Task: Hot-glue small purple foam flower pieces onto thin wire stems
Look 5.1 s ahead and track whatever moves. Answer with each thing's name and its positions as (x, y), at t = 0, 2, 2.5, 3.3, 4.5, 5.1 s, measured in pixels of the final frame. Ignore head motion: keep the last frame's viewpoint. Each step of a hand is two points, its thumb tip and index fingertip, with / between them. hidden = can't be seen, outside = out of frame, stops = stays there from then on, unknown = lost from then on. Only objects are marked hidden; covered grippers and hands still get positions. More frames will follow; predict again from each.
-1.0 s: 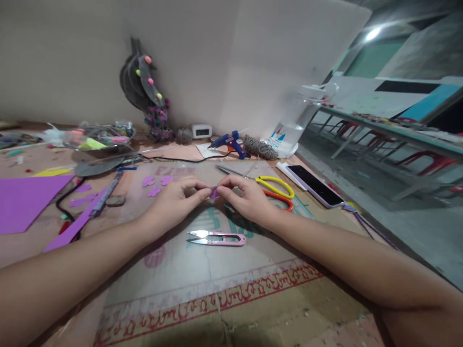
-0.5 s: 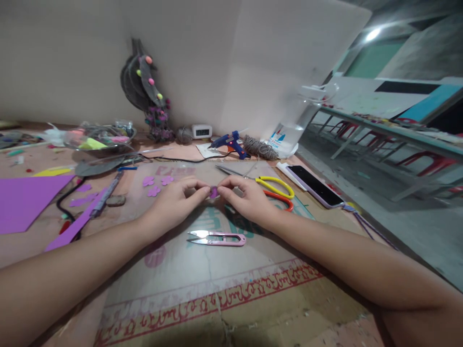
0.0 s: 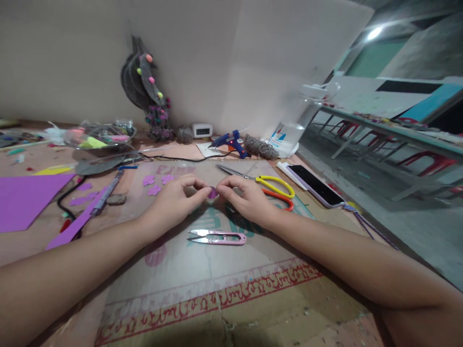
purple foam flower on thin stem: (213, 194) (209, 188) (212, 187) (200, 175) stops
blue hot glue gun: (229, 140) hidden (236, 129) (245, 176) (241, 181) (240, 182)
left hand: (209, 189)/(209, 195) (207, 183)/(209, 185) (208, 185)/(207, 187) (201, 179)/(201, 174) (203, 179)/(199, 184) (203, 178)/(199, 185)

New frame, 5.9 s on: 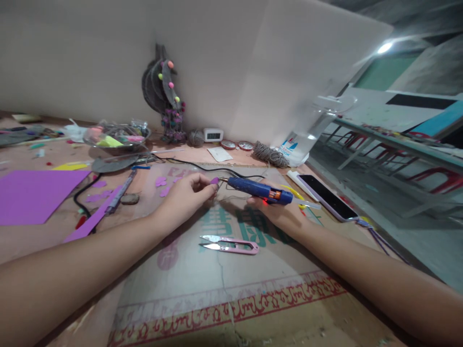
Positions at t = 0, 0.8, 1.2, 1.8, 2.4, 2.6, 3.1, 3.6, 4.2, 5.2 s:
purple foam flower on thin stem: (215, 181) (215, 182) (216, 182) (214, 181) (214, 180) (214, 179) (215, 182) (219, 183) (220, 182) (228, 195)
blue hot glue gun: (259, 190) (259, 190) (259, 190) (259, 189) (259, 190) (260, 190) (286, 147) (239, 144) stops
left hand: (219, 185)/(214, 191) (219, 187)/(215, 191) (219, 186)/(215, 192) (218, 186)/(214, 191) (218, 184)/(213, 189) (217, 183)/(213, 188) (220, 184)/(215, 189) (221, 187)/(217, 191) (221, 181)/(218, 191) (220, 195)/(225, 181)
right hand: (246, 197)/(257, 198) (247, 197)/(257, 198) (247, 197)/(257, 197) (247, 196)/(256, 198) (246, 197)/(257, 198) (246, 198)/(256, 198) (274, 158)/(265, 163) (237, 148)/(240, 150) (239, 178)/(237, 189) (230, 193)/(230, 196)

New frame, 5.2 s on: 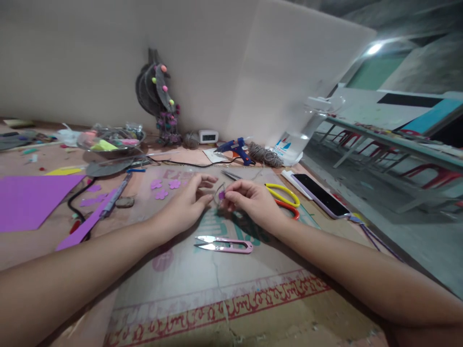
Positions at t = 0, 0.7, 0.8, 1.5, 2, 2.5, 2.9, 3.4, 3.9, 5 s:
left hand: (214, 196)/(219, 181) (213, 186)/(211, 196) (214, 187)/(211, 196) (217, 191)/(217, 197) (219, 197)/(219, 202) (219, 204)/(220, 207) (219, 201)/(220, 205) (218, 192)/(220, 197) stops

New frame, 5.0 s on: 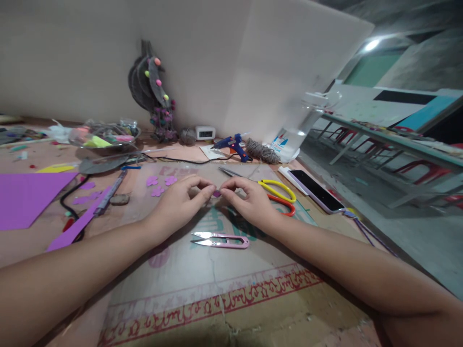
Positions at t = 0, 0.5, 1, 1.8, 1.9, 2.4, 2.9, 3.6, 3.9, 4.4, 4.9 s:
purple foam flower on thin stem: (216, 193) (216, 192) (216, 189) (223, 181) (222, 182) (218, 189) (217, 189) (245, 165) (226, 182) (220, 188) (218, 192)
left hand: (213, 187)/(215, 191) (214, 186)/(216, 192) (195, 168)/(197, 175) (205, 179)/(206, 183) (206, 182)/(206, 182) (208, 184)/(211, 180) (202, 182)/(205, 179) (197, 176)/(202, 173) (202, 183)/(206, 179) (208, 181)/(215, 181) (215, 187)/(213, 196)
right hand: (221, 189)/(221, 193) (222, 189)/(220, 194) (222, 187)/(223, 193) (228, 177)/(228, 185) (228, 179)/(227, 186) (224, 184)/(225, 191) (223, 186)/(225, 192) (250, 163)/(248, 172) (234, 176)/(234, 183) (226, 182)/(227, 187) (223, 186)/(224, 192)

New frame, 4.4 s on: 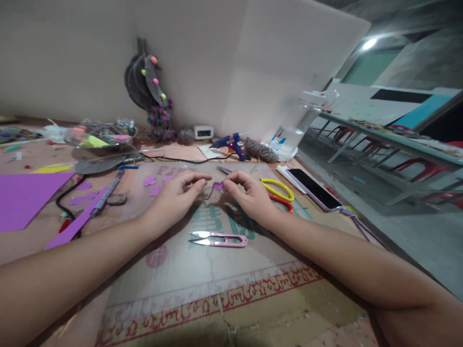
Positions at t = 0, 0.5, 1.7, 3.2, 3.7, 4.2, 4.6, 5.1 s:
purple foam flower on thin stem: (218, 187) (216, 191) (215, 190) (217, 196) (212, 187) (212, 186) (211, 185) (206, 181)
blue hot glue gun: (229, 143) (229, 143) (229, 143) (229, 143) (229, 143) (228, 141) (233, 136) (263, 160)
left hand: (206, 180)/(213, 180) (213, 185)/(211, 195) (208, 180)/(212, 178) (215, 195)/(215, 199) (214, 184)/(212, 193) (211, 181)/(209, 191) (211, 182)/(208, 190) (205, 175)/(201, 187)
right hand: (224, 181)/(225, 186) (221, 185)/(223, 191) (220, 185)/(221, 191) (219, 188)/(218, 194) (234, 171)/(233, 165) (234, 151)/(237, 145) (234, 145)/(236, 141) (247, 168)/(243, 169)

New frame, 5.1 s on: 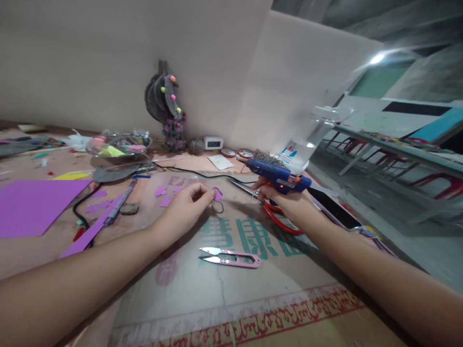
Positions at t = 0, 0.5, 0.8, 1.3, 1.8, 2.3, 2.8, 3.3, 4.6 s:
blue hot glue gun: (277, 176) (259, 201) (257, 203) (255, 205) (255, 205) (255, 204) (255, 204) (256, 202) (257, 201)
right hand: (260, 184)/(256, 184) (246, 210)/(257, 209) (245, 211)/(256, 210) (243, 214)/(255, 211) (243, 215)/(255, 213) (243, 213)/(256, 211) (244, 212)/(256, 212) (243, 211)/(257, 211) (245, 207)/(256, 208)

